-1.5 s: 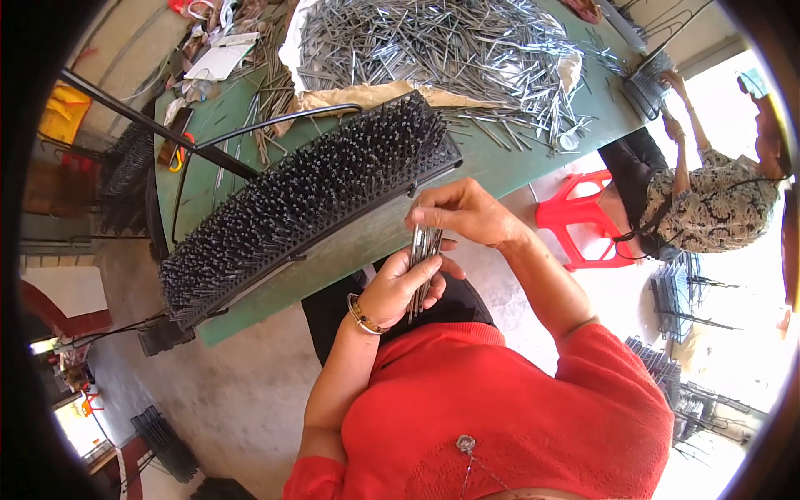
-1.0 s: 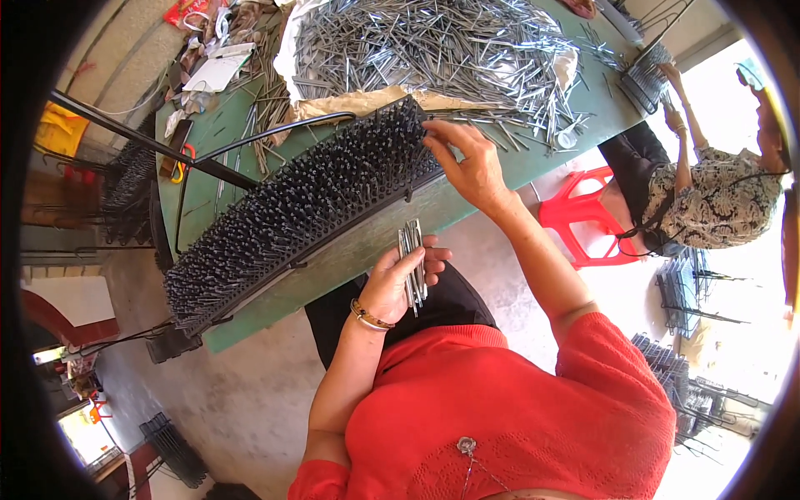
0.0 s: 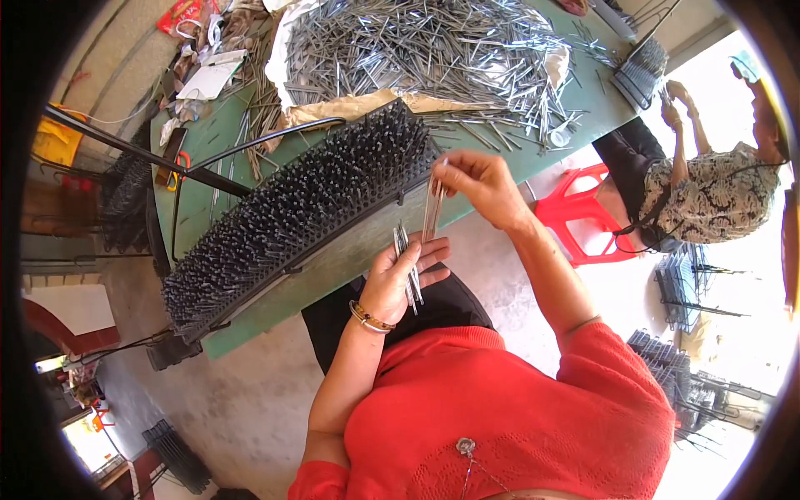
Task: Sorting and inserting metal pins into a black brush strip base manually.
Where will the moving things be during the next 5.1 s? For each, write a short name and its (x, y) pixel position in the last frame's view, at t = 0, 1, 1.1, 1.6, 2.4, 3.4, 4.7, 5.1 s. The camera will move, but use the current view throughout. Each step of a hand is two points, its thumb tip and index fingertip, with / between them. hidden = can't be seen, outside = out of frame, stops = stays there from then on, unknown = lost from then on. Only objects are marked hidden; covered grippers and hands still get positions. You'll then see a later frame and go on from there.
bundle of metal pins: (408, 267) (409, 274) (409, 274) (413, 274) (421, 273) (405, 274) (399, 281) (411, 283)
small bunch of metal pins: (434, 206) (416, 157) (416, 157) (426, 149) hidden hidden hidden hidden
left hand: (415, 243)/(431, 235) (418, 252)/(433, 245) (417, 252)/(432, 246) (422, 253)/(437, 247) (428, 258)/(444, 247) (411, 254)/(431, 246) (405, 255)/(428, 247) (417, 258)/(437, 249)
right hand: (439, 171)/(433, 173) (426, 148)/(422, 138) (425, 149)/(421, 139) (437, 145)/(431, 129) (412, 154)/(405, 141) (409, 214)/(411, 220) (390, 235)/(389, 226) (410, 200)/(407, 207)

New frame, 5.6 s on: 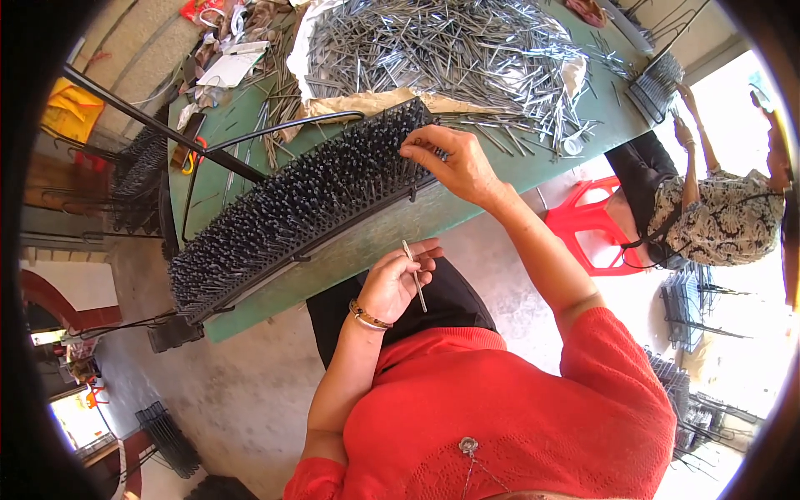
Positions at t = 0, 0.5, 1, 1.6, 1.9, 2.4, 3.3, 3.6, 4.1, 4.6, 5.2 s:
left hand: (416, 264)/(435, 244) (418, 261)/(438, 242) (419, 253)/(439, 242) (396, 211)/(405, 191) (386, 209)/(381, 179) (374, 91)/(362, 73) (391, 89)/(375, 73) (385, 69)/(379, 71) (379, 79)/(369, 70) (403, 96)/(381, 64) (382, 85)/(374, 72)
right hand: (411, 153)/(410, 145) (403, 176)/(393, 161) (414, 234)/(413, 230) (471, 123)/(472, 115) (445, 150)/(449, 137) (483, 146)/(484, 139) (481, 151)/(481, 148) stops

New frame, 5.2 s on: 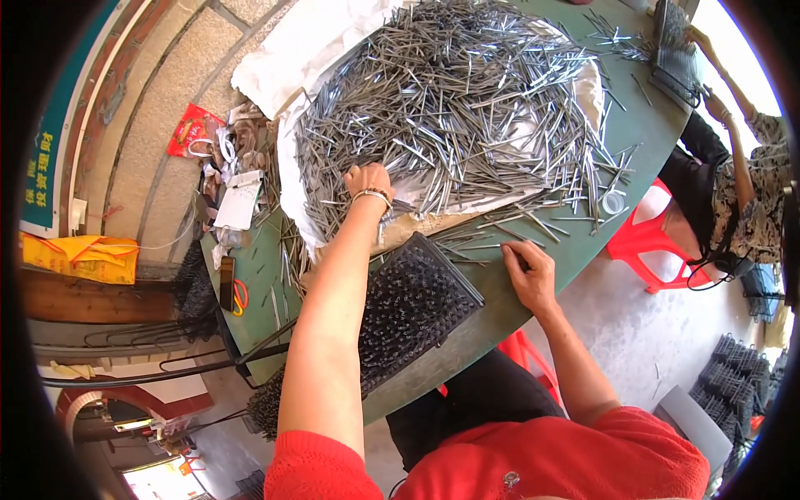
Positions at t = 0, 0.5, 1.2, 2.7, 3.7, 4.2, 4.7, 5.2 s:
bundle of metal pins: (381, 194) (384, 192) (354, 141) (376, 142) (460, 368) (452, 375) (446, 392) (446, 398)
small bunch of metal pins: hidden hidden hidden hidden (481, 332) (474, 321) (440, 318) (435, 321)
left hand: (386, 187)/(373, 173) (387, 191)/(377, 177) (376, 146)/(366, 144) (386, 119)/(383, 119) (478, 368)/(481, 358) (468, 379)/(467, 354) (460, 398)/(458, 368) (460, 403)/(460, 375)

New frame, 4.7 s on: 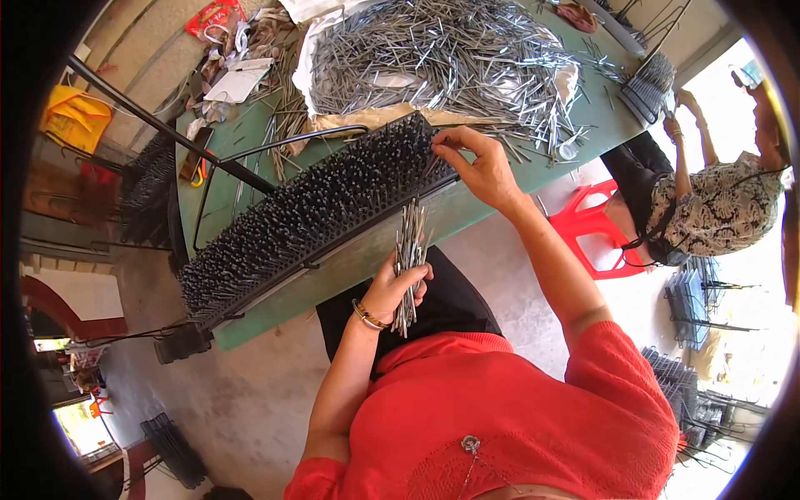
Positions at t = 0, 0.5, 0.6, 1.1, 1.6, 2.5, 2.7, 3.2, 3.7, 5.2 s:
bundle of metal pins: (409, 265) (410, 267) (410, 267) (412, 267) (425, 263) (422, 262) (423, 261) (423, 262) (422, 263) (428, 256)
left hand: (425, 269)/(422, 244) (426, 270)/(425, 248) (426, 270)/(425, 248) (428, 273)/(427, 252) (442, 276)/(441, 257) (438, 271)/(440, 248) (437, 272)/(438, 252) (438, 273)/(438, 255) (438, 273)/(438, 254) (444, 261)/(445, 248)
right hand: (441, 152)/(440, 140) (432, 161)/(429, 149) (430, 162)/(426, 150) (426, 172)/(419, 159) (436, 196)/(431, 197) (451, 143)/(449, 135) (451, 148)/(447, 143) (436, 171)/(433, 158) (439, 167)/(442, 157) (448, 160)/(450, 148)

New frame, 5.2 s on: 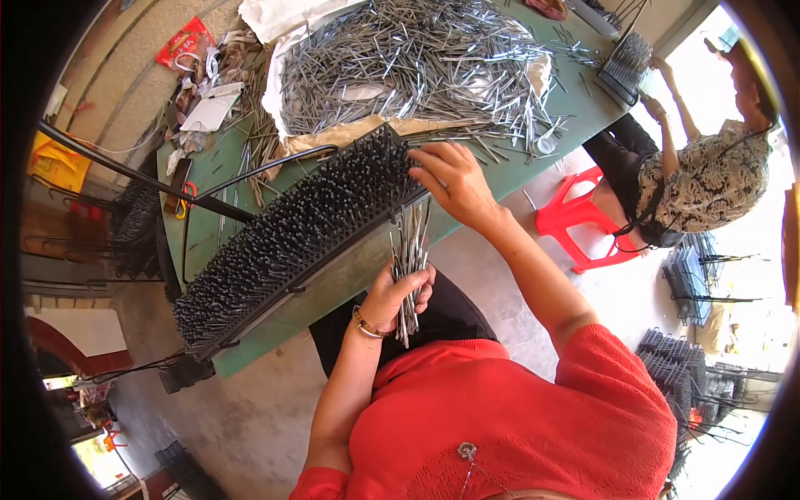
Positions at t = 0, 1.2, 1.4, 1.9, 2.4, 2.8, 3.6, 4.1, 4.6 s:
bundle of metal pins: (409, 271) (409, 270) (411, 265) (417, 217) (410, 204) (421, 220) (416, 231) (413, 231) (418, 213)
left hand: (425, 275)/(425, 261) (426, 275)/(424, 240) (431, 274)/(430, 239) (435, 244)/(436, 207) (429, 232)/(422, 199) (435, 235)/(433, 203) (432, 243)/(433, 208) (430, 243)/(430, 207) (437, 239)/(438, 205)
right hand: (418, 172)/(419, 160) (427, 172)/(427, 161) (422, 194)/(420, 191) (429, 153)/(425, 158) (419, 155)/(417, 160) (433, 121)/(430, 134) (397, 125)/(395, 119) (404, 135)/(399, 127) (422, 151)/(422, 155)

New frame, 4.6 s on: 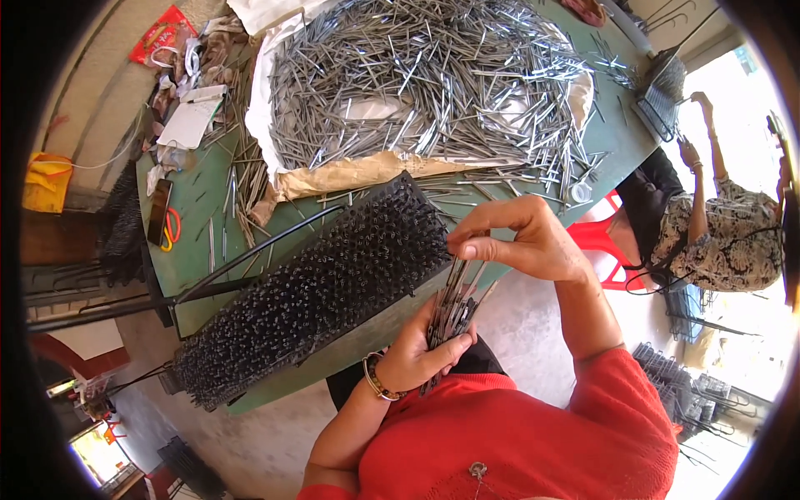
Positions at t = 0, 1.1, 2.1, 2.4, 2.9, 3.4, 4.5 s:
bundle of metal pins: (450, 319) (507, 291) (488, 338) (424, 363) (389, 376) hidden (404, 405)
small bunch of metal pins: hidden hidden (507, 181) (443, 130) (428, 190) (428, 192) (423, 195)
left hand: (467, 342)/(468, 293) (535, 321)/(516, 280) (534, 348)/(476, 267) (470, 361)/(410, 284) (426, 374)/(373, 303) unknown
right hand: (464, 254)/(461, 247) (505, 148)/(495, 168) (504, 107)/(483, 133) (455, 112)/(441, 110) (426, 178)/(416, 172) (425, 176)/(412, 171) (416, 183)/(404, 178)

